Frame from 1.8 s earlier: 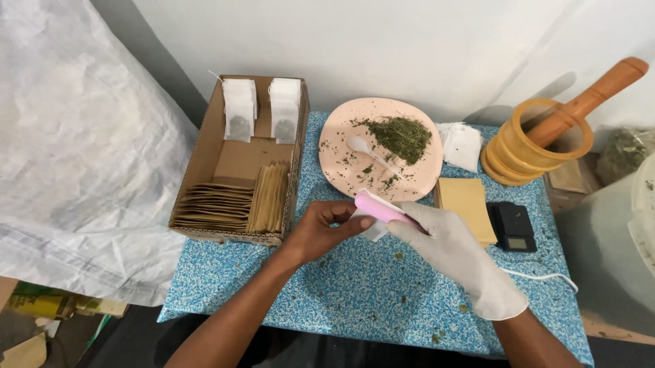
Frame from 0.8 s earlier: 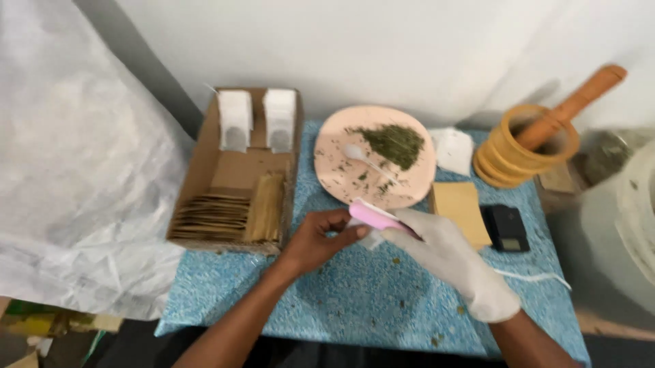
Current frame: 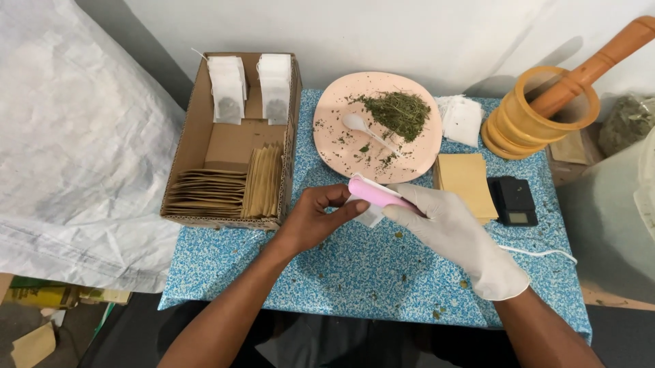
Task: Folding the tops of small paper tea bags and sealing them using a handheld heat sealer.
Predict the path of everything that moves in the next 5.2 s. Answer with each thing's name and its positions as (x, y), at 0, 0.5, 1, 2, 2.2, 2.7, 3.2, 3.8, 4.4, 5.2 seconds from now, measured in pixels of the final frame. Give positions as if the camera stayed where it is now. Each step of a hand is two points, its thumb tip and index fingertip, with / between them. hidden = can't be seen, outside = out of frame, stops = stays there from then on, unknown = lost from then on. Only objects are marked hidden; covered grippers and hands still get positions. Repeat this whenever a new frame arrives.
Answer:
pink handheld heat sealer: (384, 196) (386, 195) (388, 193) (384, 196) (384, 198) (381, 199) (382, 200) (427, 184) (398, 230) (395, 227)
white paper tea bag: (368, 212) (368, 209) (368, 208) (366, 211) (366, 212) (365, 215) (363, 213) (354, 185) stops
left hand: (367, 204)/(364, 213) (361, 202)/(362, 210) (358, 197)/(367, 204) (356, 202)/(361, 208) (358, 203)/(361, 211) (361, 206)/(363, 211) (359, 207)/(363, 209) (346, 191)/(346, 198) (339, 183)/(346, 182) (337, 183)/(346, 184)
right hand: (383, 207)/(381, 200) (385, 207)/(383, 199) (390, 208)/(387, 193) (387, 211)/(381, 197) (386, 209)/(378, 200) (384, 210)/(378, 199) (382, 211)/(378, 192) (427, 206)/(425, 170) (389, 244)/(392, 212) (383, 239)/(393, 205)

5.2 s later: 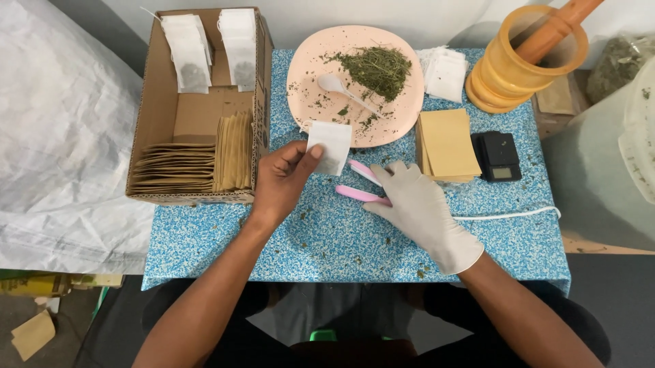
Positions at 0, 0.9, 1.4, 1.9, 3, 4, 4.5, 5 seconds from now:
white paper tea bag: (329, 147) (329, 147) (331, 150) (331, 152) (330, 155) (345, 176) (354, 188) (356, 192)
brown paper envelope: (449, 143) (449, 143) (449, 143) (448, 144) (472, 124) (350, 172) (302, 217) (307, 218)
left hand: (312, 150)/(323, 149) (319, 152)/(325, 159) (317, 150)/(326, 151) (317, 153)/(326, 154) (320, 158)/(322, 172) (330, 182)/(342, 170) (339, 189)/(348, 197) (341, 195)/(350, 200)
right hand: (365, 205)/(374, 169) (439, 168)/(451, 137) (451, 181)/(449, 156) (448, 173)/(448, 171) (510, 121)/(512, 118) (407, 152)/(391, 149) (379, 177)/(358, 173) (370, 187)/(357, 182)

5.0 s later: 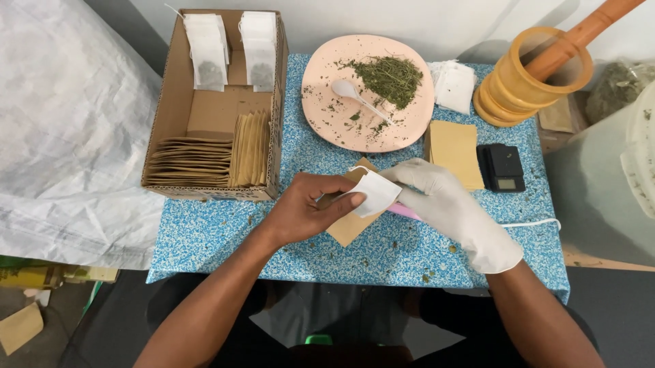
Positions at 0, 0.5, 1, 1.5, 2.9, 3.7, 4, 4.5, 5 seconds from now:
white paper tea bag: (374, 194) (378, 208) (375, 204) (368, 200) (388, 208) (385, 215) (389, 229) (388, 233) (390, 234)
brown paper envelope: (355, 210) (359, 219) (354, 217) (353, 210) (353, 193) (355, 195) (354, 212) (349, 221) (353, 224)
left hand: (359, 197)/(367, 202) (365, 216)/(374, 209) (362, 210)/(373, 206) (358, 201)/(369, 196) (360, 204)/(350, 215) (362, 200)/(350, 210) (363, 193)/(348, 201) (355, 188)/(345, 204) (362, 194)/(345, 209)
right hand: (385, 191)/(371, 186) (378, 197)/(360, 170) (376, 195)/(361, 165) (379, 199)/(368, 201) (373, 194)/(377, 190) (376, 191)/(371, 193) (356, 200)/(367, 215) (359, 196)/(365, 223) (366, 202)/(375, 229)

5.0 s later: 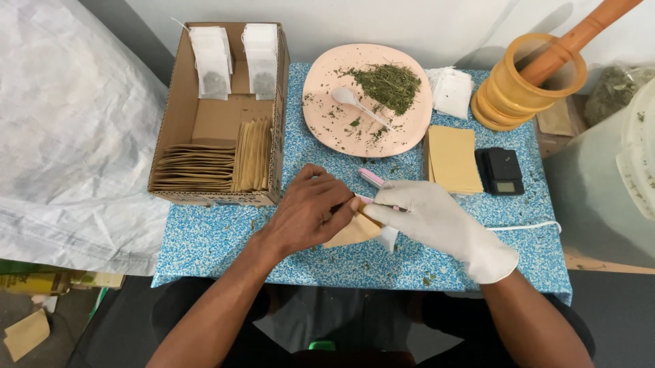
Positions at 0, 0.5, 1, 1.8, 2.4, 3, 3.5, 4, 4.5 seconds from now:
white paper tea bag: (388, 236) (387, 246) (387, 247) (390, 239) (385, 252) stops
brown paper envelope: (352, 227) (356, 232) (360, 234) (361, 209) (360, 226) (360, 231) (357, 228) (356, 231) (369, 221)
left hand: (360, 197)/(344, 212) (365, 200)/(345, 220) (364, 202)/(345, 223) (378, 237)/(375, 171) (368, 201)/(370, 197) (362, 198)/(349, 216) (358, 192)/(349, 212) (352, 192)/(366, 186) (383, 254)/(390, 186)
right hand: (364, 205)/(374, 232) (362, 218)/(373, 224) (365, 219)/(377, 226) (376, 204)/(367, 216) (361, 220)/(360, 234) (364, 237)/(342, 219) (354, 237)/(343, 213) (357, 235)/(344, 214) (376, 223)/(359, 211)

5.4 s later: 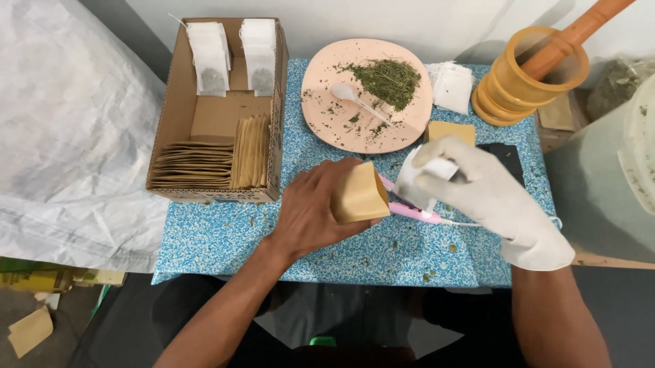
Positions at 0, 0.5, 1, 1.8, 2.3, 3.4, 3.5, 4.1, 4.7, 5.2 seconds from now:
white paper tea bag: (422, 178) (416, 174) (402, 170) (386, 167) (385, 171) (374, 174) (372, 175) hidden hidden hidden
brown paper envelope: (358, 194) (362, 196) (363, 196) (356, 186) (355, 184) (354, 185) (352, 185) (365, 191) (344, 230) (349, 231)
left hand: (375, 222)/(357, 161) (382, 228)/(360, 164) (384, 228)/(359, 164) (380, 219)/(346, 155) (377, 211)/(342, 153) (373, 201)/(348, 157) (373, 199)/(347, 157) (370, 226)/(372, 177) (354, 252)/(377, 218) (356, 255)/(377, 215)
right hand: (420, 178)/(418, 171) (422, 175)/(417, 162) (405, 174)/(400, 161) (396, 169)/(383, 162) (385, 176)/(373, 154) (376, 182)/(359, 174) (377, 184)/(359, 176) (386, 207)/(367, 202) (356, 238)/(380, 246) (366, 227)/(386, 240)

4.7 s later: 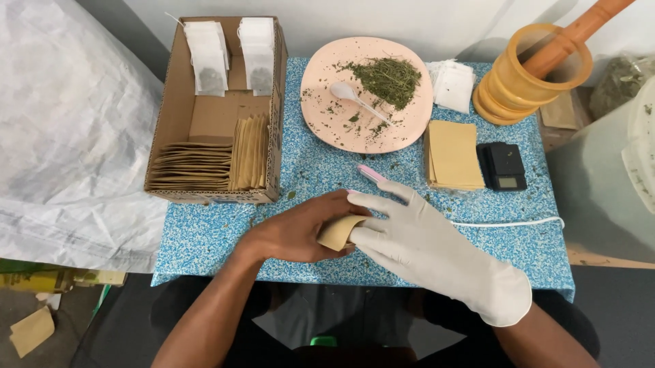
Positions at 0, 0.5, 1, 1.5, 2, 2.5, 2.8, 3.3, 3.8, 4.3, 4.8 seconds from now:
brown paper envelope: (341, 231) (346, 232) (347, 233) (345, 236) (351, 226) (354, 217) (360, 219) (358, 209) (358, 200) (354, 184) (357, 188)
left hand: (352, 253)/(374, 219) (353, 256)/(374, 215) (354, 257)/(375, 221) (351, 258)/(374, 220) (347, 251)/(375, 201) (329, 221)/(370, 188) (335, 227)/(370, 187) (336, 218)/(365, 173) (353, 212)/(369, 168) (364, 217)/(378, 208) (370, 198)/(375, 206)
right hand: (352, 240)/(377, 247) (364, 228)/(383, 241) (362, 243)/(372, 248) (367, 244)/(378, 246) (384, 224)/(391, 229) (379, 226)/(397, 234) (383, 234)/(405, 244) (368, 219)/(376, 216) (395, 212)/(378, 198) (374, 211)/(384, 203) (361, 209)/(354, 195)

